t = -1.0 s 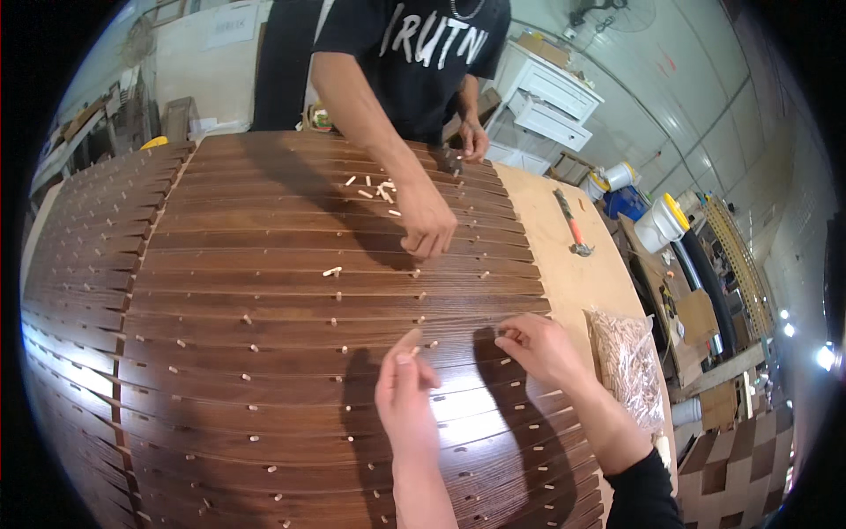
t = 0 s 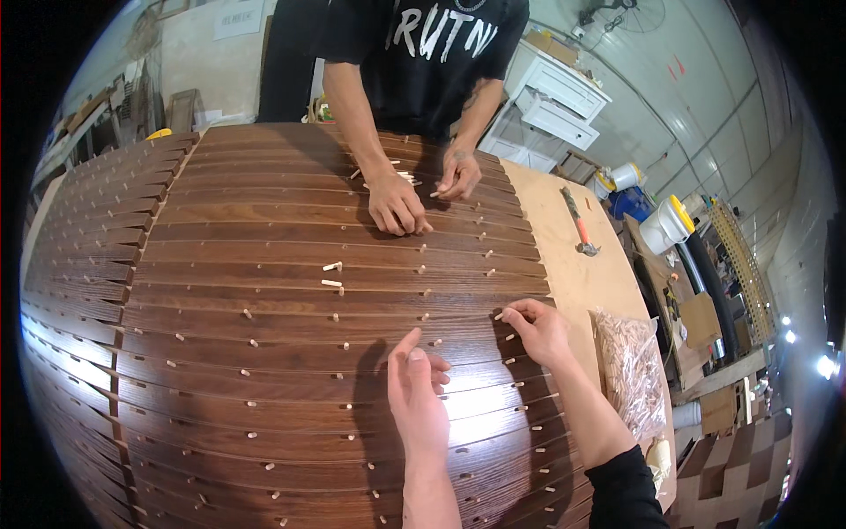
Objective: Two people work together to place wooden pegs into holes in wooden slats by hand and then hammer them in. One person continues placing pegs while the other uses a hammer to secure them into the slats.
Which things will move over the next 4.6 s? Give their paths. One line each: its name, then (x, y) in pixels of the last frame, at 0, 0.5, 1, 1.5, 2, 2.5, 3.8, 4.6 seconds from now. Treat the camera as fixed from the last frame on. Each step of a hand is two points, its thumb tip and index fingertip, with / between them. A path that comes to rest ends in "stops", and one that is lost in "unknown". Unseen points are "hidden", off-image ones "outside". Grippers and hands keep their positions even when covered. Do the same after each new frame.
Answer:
small wooden peg: (330, 283) (330, 283) (330, 283) (426, 290) (500, 295) (499, 290) hidden hidden
small wooden peg: (330, 266) (330, 266) (330, 266) (330, 266) (330, 266) (330, 266) (261, 288) (273, 277)
right hand: (509, 312)/(509, 313) (507, 313)/(510, 313) (430, 296)/(429, 283) (343, 268)/(337, 256) (509, 289)/(513, 290) (505, 291)/(512, 291) (270, 281)/(273, 276) (272, 266)/(278, 267)

